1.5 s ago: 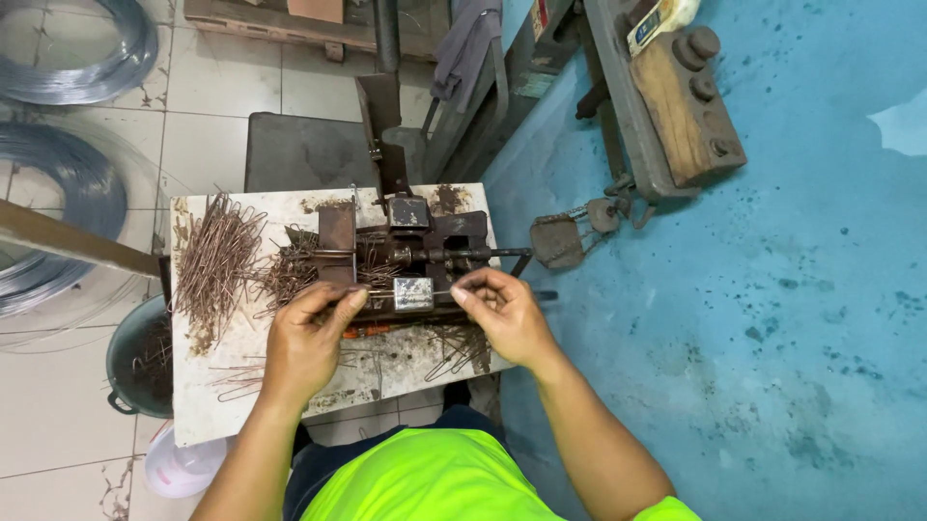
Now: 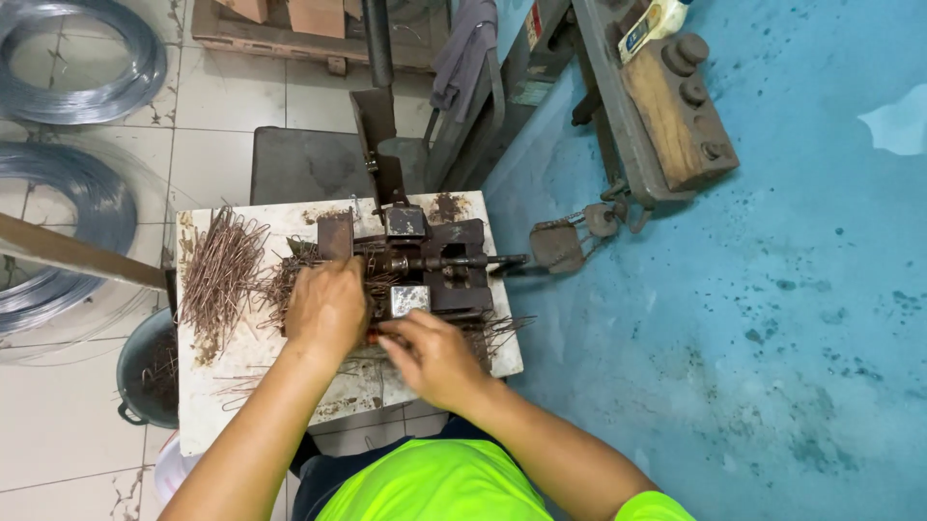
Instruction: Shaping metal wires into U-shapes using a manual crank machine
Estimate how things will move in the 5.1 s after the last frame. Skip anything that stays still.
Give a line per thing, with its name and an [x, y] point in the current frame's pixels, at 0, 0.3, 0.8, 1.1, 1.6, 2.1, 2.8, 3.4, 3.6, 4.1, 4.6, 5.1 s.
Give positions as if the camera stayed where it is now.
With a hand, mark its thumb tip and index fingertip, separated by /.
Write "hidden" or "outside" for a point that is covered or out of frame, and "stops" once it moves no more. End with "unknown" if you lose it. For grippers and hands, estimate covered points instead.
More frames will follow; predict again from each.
metal crank handle: [510, 265] [514, 284] [493, 264] [499, 250] [508, 312] [553, 256] [504, 300] [496, 265] [514, 260] [497, 289] [487, 242] [525, 252]
hinged metal clamp lever: [375, 109] [375, 109] [375, 109] [375, 109] [375, 109] [402, 161] [418, 291] [417, 288] stops
thin copper-colored wire: [369, 263] [369, 261] [365, 266] [369, 264] hidden hidden [334, 260] stops
left hand: [356, 285]/[359, 274] [349, 287]/[358, 270] [344, 295]/[357, 242] [349, 296]/[367, 235] [397, 94]/[344, 30] [460, 118]/[417, 147] [464, 357]/[446, 361] [463, 342]/[443, 361] [461, 343]/[440, 361] [465, 349]/[444, 360] stops
right hand: [382, 344]/[378, 336] [514, 300]/[532, 272] [488, 284]/[486, 273] [494, 280]/[490, 231] [506, 368]/[505, 337] [579, 285]/[587, 260] [522, 369]/[520, 355] [500, 321]/[508, 316] [568, 335]/[568, 324] [514, 361]/[525, 349] [485, 245]/[496, 248] [553, 317]/[561, 306]

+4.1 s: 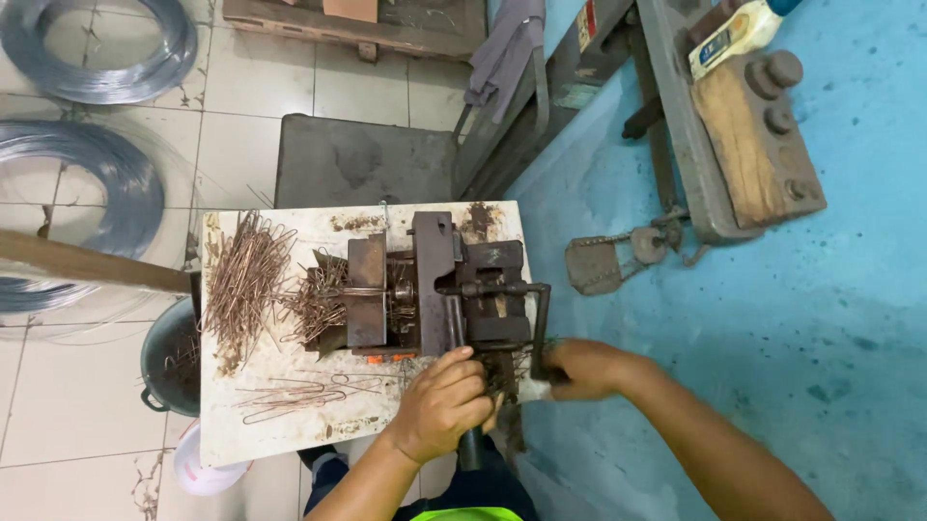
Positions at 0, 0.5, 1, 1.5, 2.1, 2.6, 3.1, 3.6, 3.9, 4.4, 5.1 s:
metal crank handle: [540, 333] [528, 273] [609, 342] [650, 384] [597, 355] [554, 309] stops
hinged metal clamp lever: [452, 314] [448, 311] [449, 314] [468, 292] [420, 121] stops
thin copper-colored wire: hidden hidden hidden hidden hidden hidden hidden [340, 390] [340, 390] [336, 404] [344, 418]
left hand: [505, 403]/[480, 411] [504, 399]/[481, 412] [505, 406]/[482, 409] [535, 259]/[494, 289] [430, 165]/[429, 116] [404, 298]/[402, 303] [403, 305]/[410, 310] [285, 357]/[290, 343] [295, 450]/[304, 434] [332, 420]/[337, 403] [348, 413]/[339, 394]
right hand: [548, 398]/[559, 385] [520, 266]/[531, 269] [604, 374]/[611, 358] [598, 375]/[635, 407] [558, 368]/[571, 379] [535, 352]/[542, 327] [477, 405]/[482, 397] [385, 415]/[385, 389] [387, 389]/[370, 370] [369, 400]/[371, 382] [381, 407]/[373, 406]

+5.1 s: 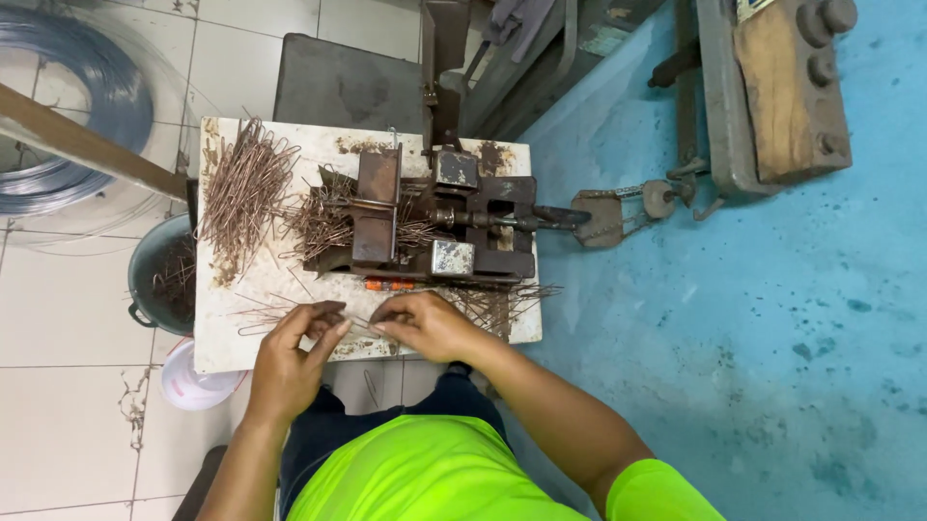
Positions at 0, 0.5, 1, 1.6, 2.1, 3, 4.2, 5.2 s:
metal crank handle: [553, 217] [553, 217] [553, 217] [553, 217] [553, 217] [561, 233] [588, 307] [553, 270]
hinged metal clamp lever: [445, 36] [445, 36] [445, 36] [445, 36] [445, 36] [445, 36] [445, 36] [456, 234]
thin copper-colored wire: [356, 321] [452, 308] [464, 278] [437, 213] [430, 219] [414, 215] hidden [377, 203]
left hand: [351, 329]/[343, 311] [426, 306]/[423, 304] [417, 272]/[414, 273] [397, 241]/[389, 203] [417, 246]/[409, 213] [385, 230]/[401, 211] outside [510, 334]/[498, 324]
right hand: [383, 328]/[374, 327] [468, 332]/[453, 342] [498, 310]/[489, 303] [469, 216]/[476, 214] [446, 226]/[450, 226] [540, 244]/[548, 231] [566, 360]/[566, 345] [547, 324]/[539, 301]

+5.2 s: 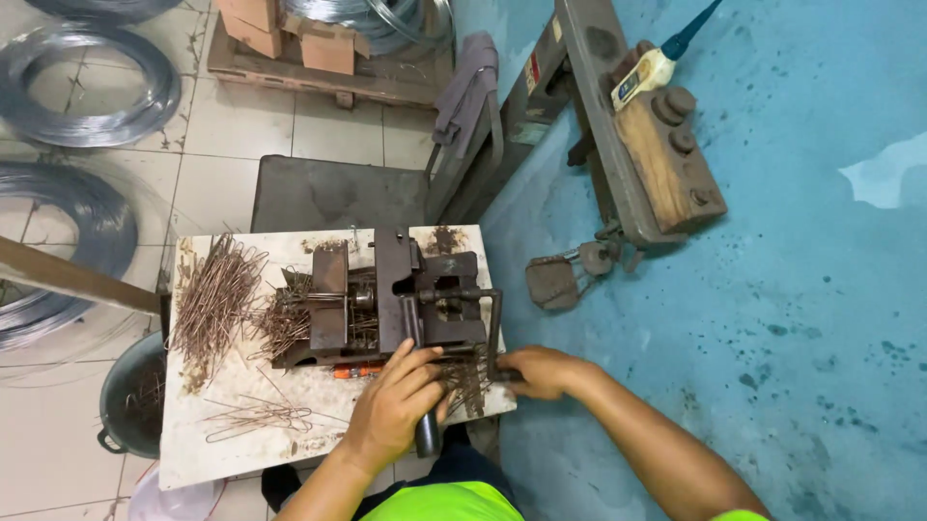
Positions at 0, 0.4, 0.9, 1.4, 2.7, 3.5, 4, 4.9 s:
metal crank handle: [494, 336] [510, 248] [498, 338] [484, 259] [506, 334] [526, 341] [512, 337] [505, 322]
hinged metal clamp lever: [410, 316] [411, 320] [412, 315] [409, 318] [414, 317] [382, 161] [373, 153] [373, 153]
left hand: [456, 401]/[445, 392] [457, 399]/[432, 400] [448, 378]/[434, 394] [448, 382]/[437, 390] [454, 388]/[439, 393] [401, 190]/[377, 157] [303, 328]/[296, 314] [300, 465]/[299, 447]
right hand: [505, 389]/[497, 368] [543, 221]/[549, 196] [515, 409]/[529, 394] [484, 237]/[483, 227] [541, 389]/[539, 371] [523, 385]/[534, 387] [504, 380]/[519, 364] [363, 409]/[366, 399]

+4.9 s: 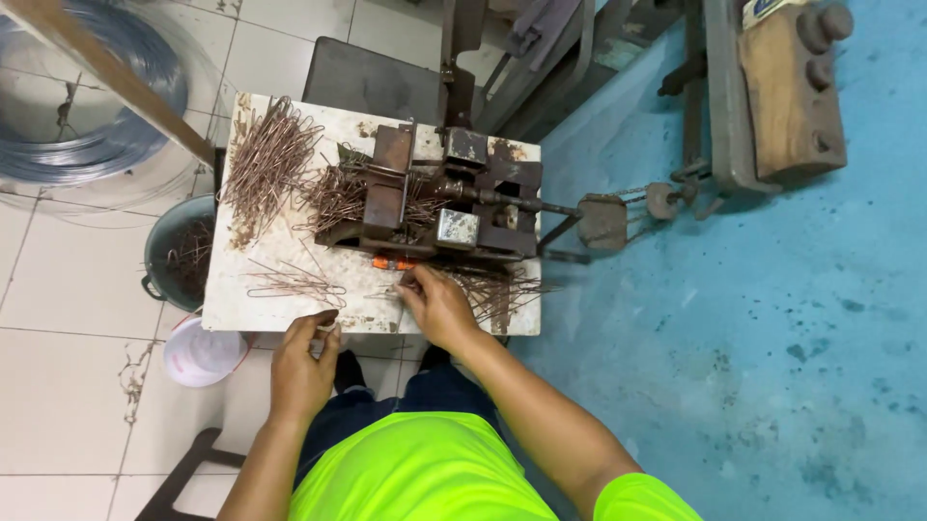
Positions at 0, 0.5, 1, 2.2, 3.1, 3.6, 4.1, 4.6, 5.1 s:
metal crank handle: [558, 234] [558, 234] [558, 234] [558, 234] [546, 241] [548, 205] [541, 248] [622, 202] [539, 216]
hinged metal clamp lever: [463, 29] [463, 29] [463, 29] [463, 29] [463, 29] [463, 29] [463, 29] [467, 8] [461, 208]
thin copper-colored wire: [327, 329] [453, 288] [417, 262] [417, 180] [413, 177] [416, 178] [410, 171] [404, 164] [396, 156]
left hand: [335, 332]/[336, 316] [454, 294]/[464, 296] [396, 250]/[412, 262] [432, 203]/[417, 186] [396, 198]/[411, 181] [400, 213]/[428, 157] [445, 141]/[425, 77] outside [515, 285]/[486, 280]
right hand: [401, 295]/[405, 287] [459, 296]/[460, 259] [458, 289]/[458, 281] [421, 226]/[422, 232] [542, 235]/[546, 247] [538, 247]/[537, 201] [519, 308]/[536, 269] [646, 225]/[659, 207] [538, 222]/[534, 222]

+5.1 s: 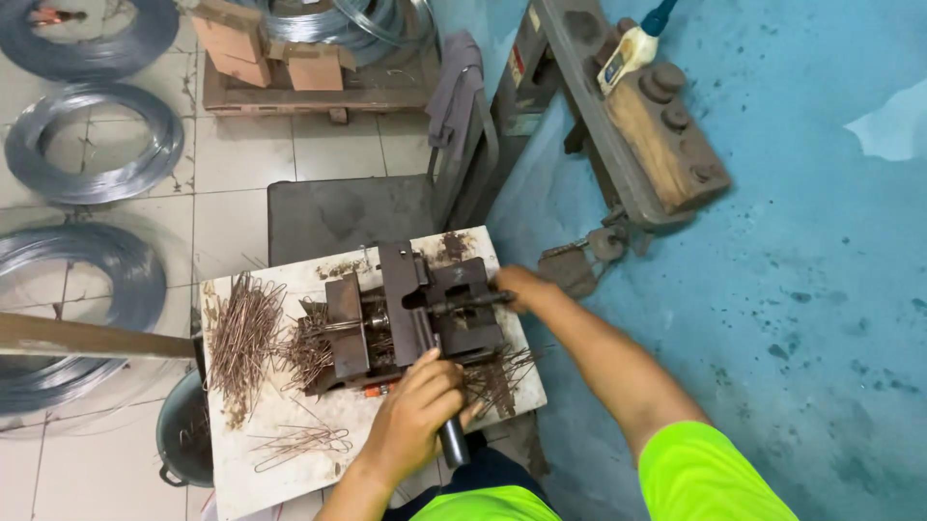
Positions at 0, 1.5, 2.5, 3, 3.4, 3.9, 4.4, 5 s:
metal crank handle: [503, 295] [499, 299] [511, 288] [505, 311] [567, 367] [556, 362] [512, 326] [512, 326]
hinged metal clamp lever: [423, 330] [427, 333] [429, 327] [427, 330] [423, 254] [370, 177] stops
left hand: [481, 406]/[456, 411] [478, 397]/[458, 413] [474, 391]/[459, 409] [477, 397]/[461, 409] [458, 219]/[439, 251] [392, 178]/[353, 128] [339, 432]/[338, 415] [339, 449]/[349, 432]
right hand: [504, 300]/[501, 300] [503, 322]/[508, 315] [585, 303]/[571, 294] [510, 340]/[509, 335] [560, 380]/[610, 384] [540, 385]/[565, 387] [485, 400]/[487, 380] [439, 466]/[438, 455]

